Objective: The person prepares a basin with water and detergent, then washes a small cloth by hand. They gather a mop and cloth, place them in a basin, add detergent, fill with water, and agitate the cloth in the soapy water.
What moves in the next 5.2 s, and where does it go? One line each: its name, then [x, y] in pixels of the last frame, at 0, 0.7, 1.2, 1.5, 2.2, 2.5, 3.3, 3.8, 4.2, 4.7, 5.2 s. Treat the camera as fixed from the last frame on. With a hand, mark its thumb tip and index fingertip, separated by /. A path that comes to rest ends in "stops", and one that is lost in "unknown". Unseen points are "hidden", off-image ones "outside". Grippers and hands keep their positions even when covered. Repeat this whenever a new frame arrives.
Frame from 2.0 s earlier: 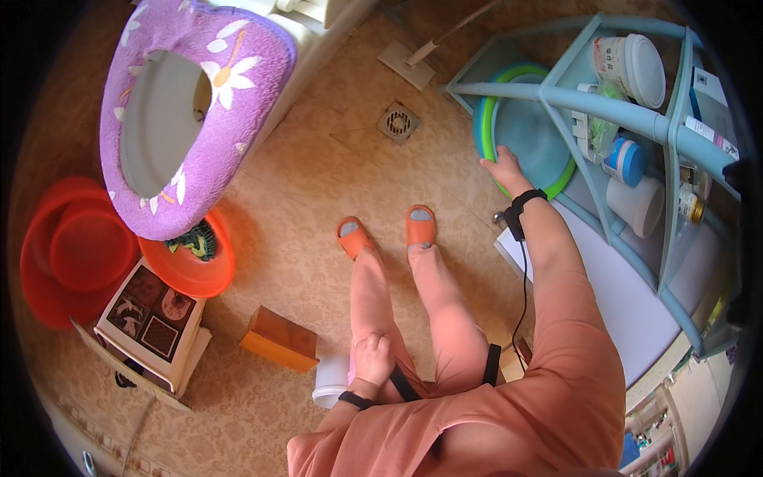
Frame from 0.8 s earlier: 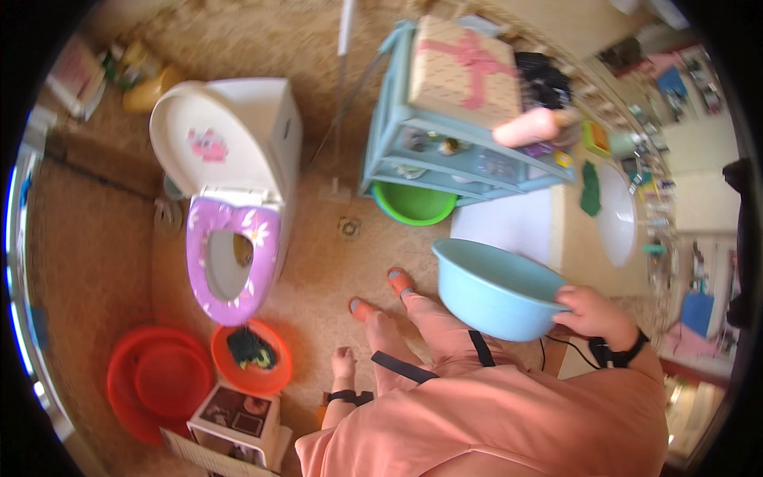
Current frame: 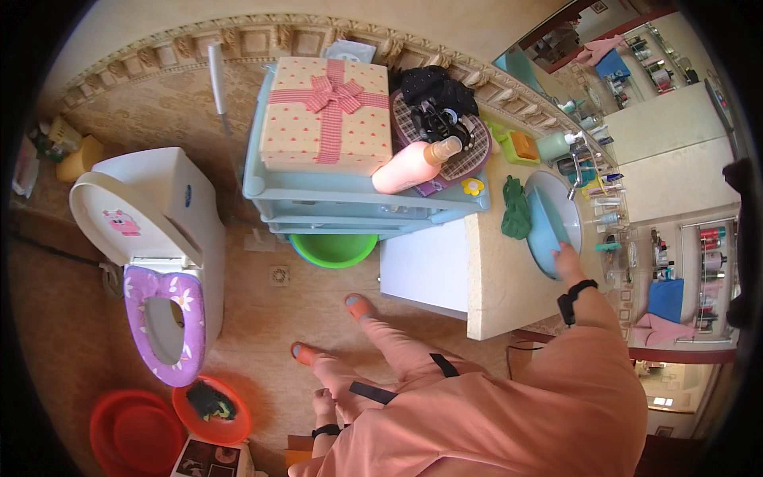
chrome faucet handle: [587, 167] [591, 172] [581, 152] [557, 185] hidden hidden hidden hidden hidden hidden hidden
left hand: [326, 389]/[327, 389] [347, 379]/[347, 379] [356, 371]/[355, 371] [356, 374]/[353, 371] [303, 420]/[305, 418] [310, 389]/[308, 387] [341, 370]/[337, 368] [328, 350]/[322, 343] [325, 254]/[319, 238] [323, 211]/[315, 205] [319, 214]/[316, 210]
right hand: [553, 252]/[560, 245] [611, 164]/[602, 165] [586, 160]/[586, 159] [469, 245]/[466, 235] [355, 309]/[357, 311] [347, 220]/[352, 218] [321, 187]/[332, 183] [339, 186]/[344, 189] [338, 190]/[344, 192] [332, 202]/[330, 205] [343, 199]/[349, 197]

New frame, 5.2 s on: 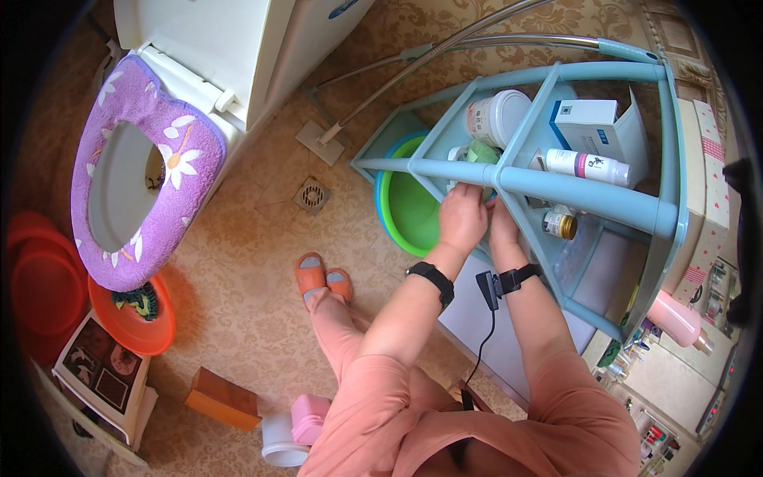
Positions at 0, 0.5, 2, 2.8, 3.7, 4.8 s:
pale green soap bar: hidden [485, 209] [216, 350] [166, 334] [190, 285] [190, 285]
orange plastic basin: [132, 310] [132, 310] [132, 310] [132, 310] [166, 313] [173, 319]
red cabinet door: hidden hidden hidden [397, 400] [397, 400] [488, 341]
left hand: [481, 201]/[481, 193] [472, 221]/[479, 214] [214, 361]/[208, 358] [163, 343]/[161, 339] [228, 345]/[218, 336] [324, 396]/[318, 387]
right hand: [487, 193]/[488, 193] [494, 187]/[492, 187] [471, 234]/[488, 216] [303, 400]/[303, 383] [347, 384]/[353, 374] [520, 366]/[516, 367]

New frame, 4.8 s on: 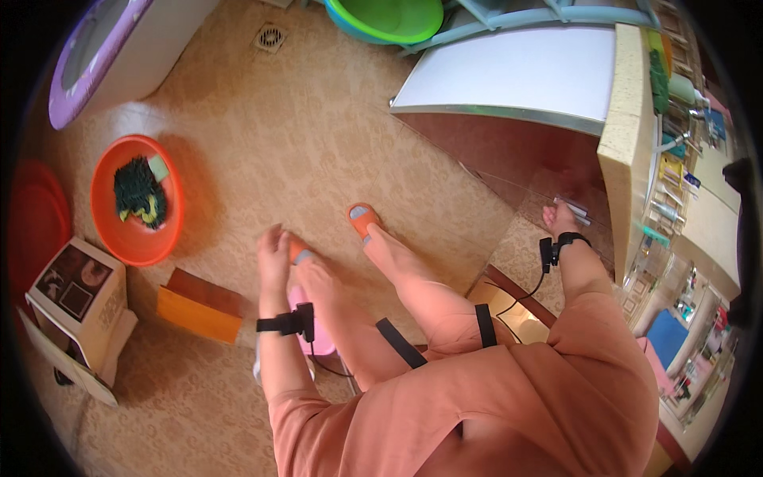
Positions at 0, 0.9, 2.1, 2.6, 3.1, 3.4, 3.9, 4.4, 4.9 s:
white detergent bottle: hidden hidden hidden hidden [454, 254] [404, 337] [358, 416] [246, 397] [119, 364]
clear bottle cap: hidden hidden hidden hidden [442, 249] [420, 299] [334, 457] outside [88, 429]
red cabinet door: [507, 161] [500, 198] [467, 240] [447, 233] [437, 160] [464, 166] [441, 157] stops
left hand: [284, 233]/[279, 224] [508, 338]/[513, 301] [427, 323]/[435, 339] [436, 324]/[438, 324] [446, 320]/[452, 313] [453, 353]/[441, 343] [351, 455]/[324, 456] outside/[186, 466] [105, 444]/[71, 413]
right hand: [557, 198]/[552, 203] [476, 291]/[473, 288] [502, 160]/[501, 151] [490, 153]/[492, 144] [476, 266]/[470, 245] [451, 331]/[434, 316] [391, 396]/[374, 379] [301, 416]/[263, 389] [165, 404]/[125, 359]

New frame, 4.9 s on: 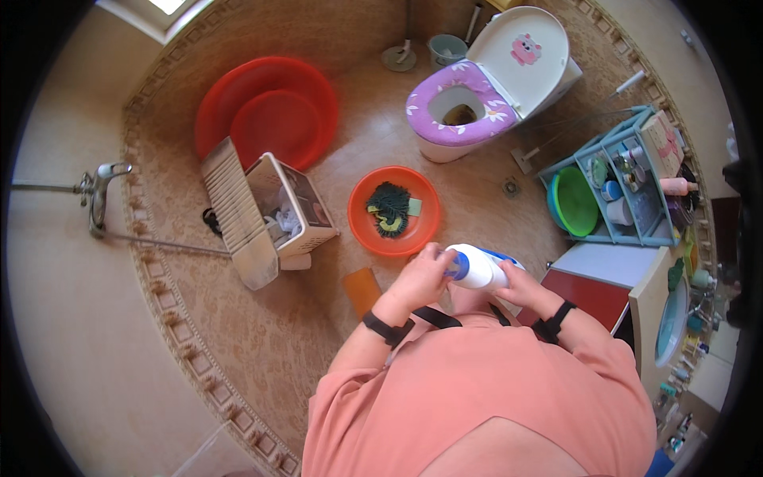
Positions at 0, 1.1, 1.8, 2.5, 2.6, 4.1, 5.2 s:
white detergent bottle: [480, 267] [455, 220] [453, 217] [450, 215] [450, 215] [462, 224] [570, 215]
clear bottle cap: [454, 265] [345, 234] [350, 227] [351, 229] [351, 229] [434, 206] [558, 179]
left hand: [453, 278]/[452, 251] [349, 237]/[333, 232] [356, 229]/[339, 223] [357, 231]/[340, 224] [356, 230]/[340, 223] [438, 213]/[427, 188] [574, 244]/[573, 239]
right hand: [496, 292]/[496, 268] [462, 233]/[468, 219] [461, 229]/[467, 215] [457, 226]/[465, 212] [457, 226]/[465, 212] [470, 248]/[472, 227] [570, 250]/[577, 239]

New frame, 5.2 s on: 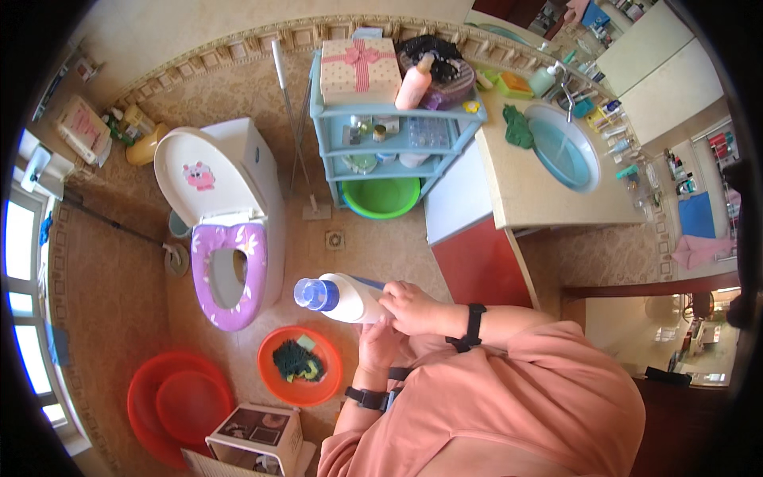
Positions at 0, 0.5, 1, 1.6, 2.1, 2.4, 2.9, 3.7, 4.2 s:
white detergent bottle: [354, 298] [337, 249] [355, 222] [368, 224] [351, 280] [352, 322] [371, 337] [380, 265] [376, 245]
clear bottle cap: [310, 293] [296, 257] [314, 247] [361, 228] [376, 252] [374, 301] [407, 309] [372, 246] [372, 232]
chrome faucet handle: [573, 91] [573, 91] [579, 96] [558, 80] [572, 94] stops
left hand: [384, 318]/[384, 302] [350, 282]/[345, 276] [364, 262]/[356, 257] [389, 265]/[380, 259] [391, 310]/[385, 300] [383, 342]/[377, 332] [396, 349]/[391, 343] [405, 334]/[392, 319] [415, 326]/[405, 314]
right hand: [390, 319]/[384, 303] [555, 115]/[559, 106] [582, 96]/[584, 90] [556, 86]/[556, 74] [401, 269]/[380, 251] [393, 309]/[391, 276] [401, 340]/[399, 334] [397, 276]/[395, 266] [393, 255]/[392, 246]

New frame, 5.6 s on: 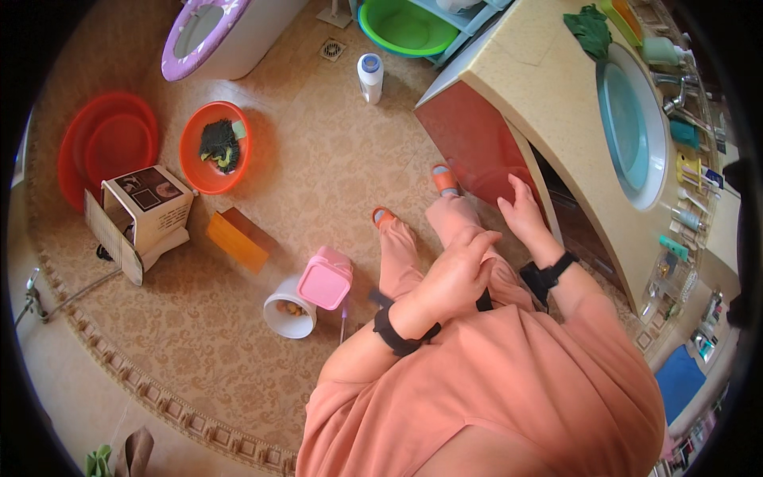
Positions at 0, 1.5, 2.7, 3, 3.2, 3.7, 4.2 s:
light blue plastic basin: [625, 123] [622, 139] [621, 149] [557, 143] [444, 148] [247, 172] [245, 158]
red cabinet door: [477, 143] hidden hidden [436, 133] [436, 133] [436, 133] hidden
left hand: [490, 263]/[500, 236] [620, 149]/[614, 136] [599, 210]/[595, 191] [508, 254]/[498, 233] [378, 286]/[362, 264] [235, 251]/[230, 245] [242, 208]/[239, 206]
right hand: [503, 199]/[512, 176] [653, 155]/[648, 156] [671, 152]/[662, 146] [648, 114]/[636, 109] [575, 72]/[560, 70] [276, 81]/[278, 87] [256, 104]/[262, 104]

